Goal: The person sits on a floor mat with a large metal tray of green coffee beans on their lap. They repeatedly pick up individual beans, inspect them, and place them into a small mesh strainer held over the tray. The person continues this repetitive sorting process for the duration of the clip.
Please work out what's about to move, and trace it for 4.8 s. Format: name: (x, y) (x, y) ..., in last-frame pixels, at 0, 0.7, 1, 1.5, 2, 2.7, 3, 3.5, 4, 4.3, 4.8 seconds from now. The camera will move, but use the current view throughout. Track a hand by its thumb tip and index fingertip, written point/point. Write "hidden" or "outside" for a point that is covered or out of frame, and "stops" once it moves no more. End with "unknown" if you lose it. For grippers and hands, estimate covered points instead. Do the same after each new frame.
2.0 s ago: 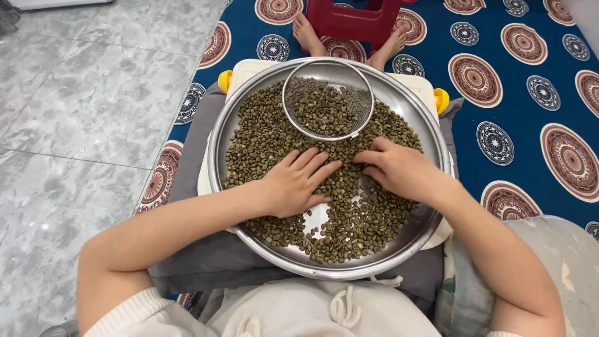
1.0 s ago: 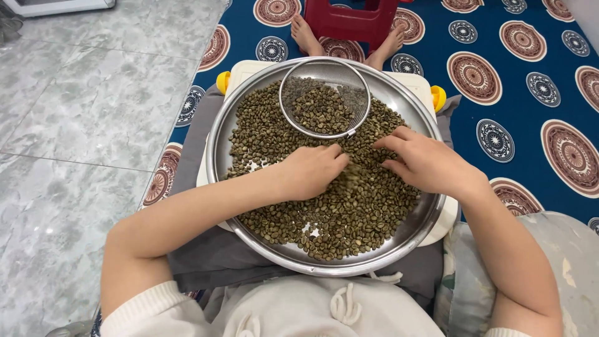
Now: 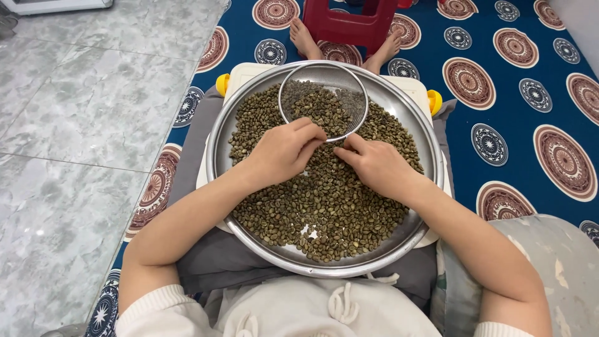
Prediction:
left hand: (317, 138)/(321, 139) (299, 150)/(303, 151) (290, 160)/(293, 161) (298, 153)/(299, 151) (300, 133)/(304, 132) (302, 137)/(305, 139) (303, 140)/(305, 142) (289, 161)/(295, 156) (308, 153)/(309, 152) (305, 148)/(310, 147) (302, 122)/(312, 117)
right hand: (350, 156)/(339, 152) (359, 117)/(353, 103) (365, 122)/(358, 101) (368, 120)/(363, 110) (356, 137)/(348, 137) (341, 156)/(339, 152) (342, 160)/(342, 158) (353, 119)/(343, 106) (347, 145)/(345, 142) (345, 151)/(340, 150) (343, 159)/(342, 155)

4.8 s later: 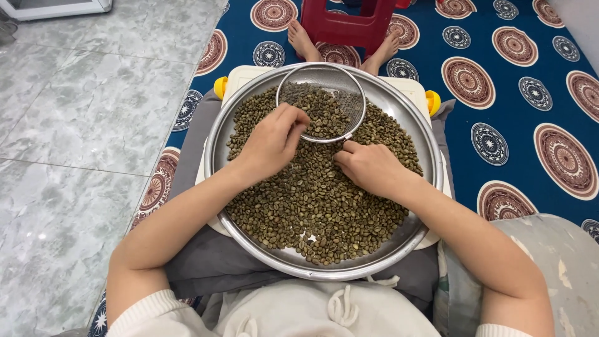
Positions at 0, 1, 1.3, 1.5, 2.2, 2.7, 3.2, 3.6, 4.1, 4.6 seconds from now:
left hand: (299, 125)/(309, 120) (300, 171)/(308, 164) (307, 172)/(309, 161) (310, 158)/(311, 153) (296, 114)/(294, 110) (308, 159)/(313, 156) (304, 166)/(307, 160) (305, 134)/(313, 135) (313, 152)/(324, 153) (314, 166)/(315, 159)
right hand: (341, 161)/(340, 158) (347, 162)/(349, 161) (349, 162)/(352, 162) (352, 160)/(353, 160) (362, 150)/(358, 151) (349, 158)/(353, 156) (350, 159)/(359, 156) (358, 154)/(361, 155) (353, 125)/(345, 117) (362, 166)/(357, 158)

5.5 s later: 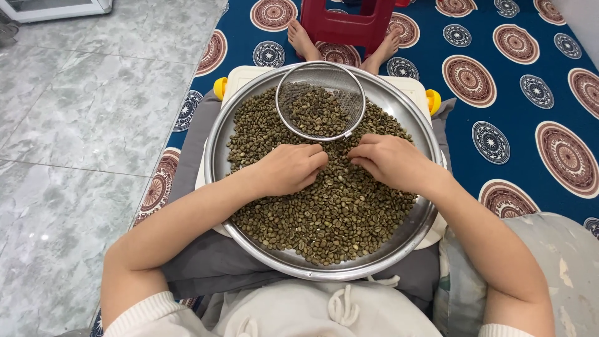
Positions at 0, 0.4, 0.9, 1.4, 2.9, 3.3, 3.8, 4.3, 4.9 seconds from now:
left hand: (316, 167)/(317, 165) (313, 131)/(320, 131) (315, 158)/(322, 156) (314, 161)/(315, 158) (317, 165)/(318, 159) (315, 167)/(315, 161) (315, 164)/(314, 158) (315, 164)/(317, 161) (303, 127)/(312, 125)
right hand: (355, 157)/(355, 157) (348, 114)/(340, 106) (365, 157)/(363, 153) (352, 162)/(354, 158) (356, 165)/(354, 164) (351, 158)/(350, 158) (352, 163)/(357, 160) (351, 129)/(351, 125) (356, 158)/(350, 155)

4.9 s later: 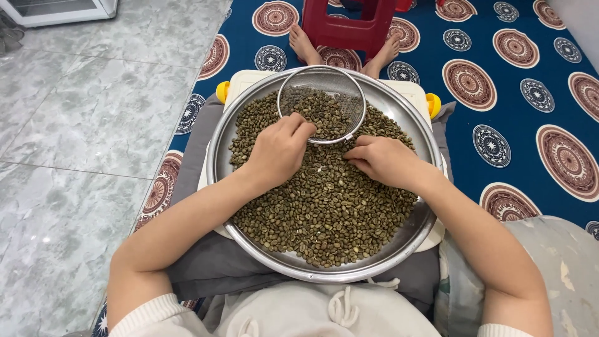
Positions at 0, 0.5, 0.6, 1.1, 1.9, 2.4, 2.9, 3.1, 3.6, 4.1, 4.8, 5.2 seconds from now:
left hand: (303, 130)/(312, 128) (307, 135)/(311, 138) (307, 136)/(311, 139) (316, 153)/(317, 154) (311, 132)/(318, 120) (312, 158)/(314, 157) (311, 161)/(310, 157) (316, 157)/(314, 153) (310, 143)/(314, 139) (307, 158)/(310, 156) (311, 157)/(307, 153) (314, 167)/(310, 161)
right hand: (356, 160)/(350, 158) (350, 159)/(350, 158) (351, 158)/(351, 159) (349, 160)/(350, 158) (348, 155)/(331, 147) (343, 157)/(343, 156) (343, 151)/(340, 150) (351, 128)/(340, 113) (344, 158)/(335, 154) (341, 161)/(345, 161) (336, 160)/(334, 158) (333, 162)/(331, 161)

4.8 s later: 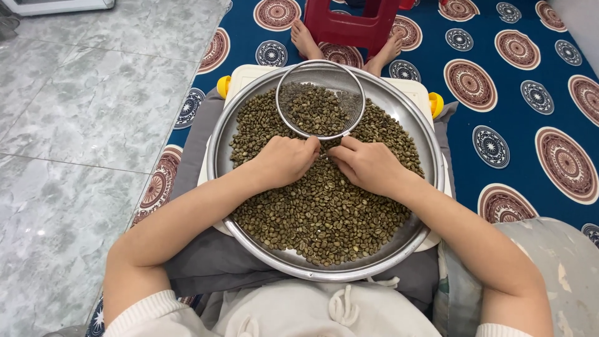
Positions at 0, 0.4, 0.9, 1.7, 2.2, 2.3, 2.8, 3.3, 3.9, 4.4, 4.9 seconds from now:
left hand: (313, 155)/(308, 151) (315, 164)/(311, 159) (308, 132)/(316, 123) (302, 149)/(303, 148) (302, 152)/(302, 150) (302, 152)/(302, 150) (299, 154)/(300, 153) stops
right hand: (337, 158)/(336, 156) (334, 160)/(332, 159) (337, 160)/(329, 159) (335, 162)/(337, 162) (346, 127)/(335, 119) (346, 128)/(334, 106) (339, 157)/(334, 155) (339, 159)/(336, 157) (350, 122)/(341, 109) (356, 138)/(351, 136) (543, 270)/(550, 305)

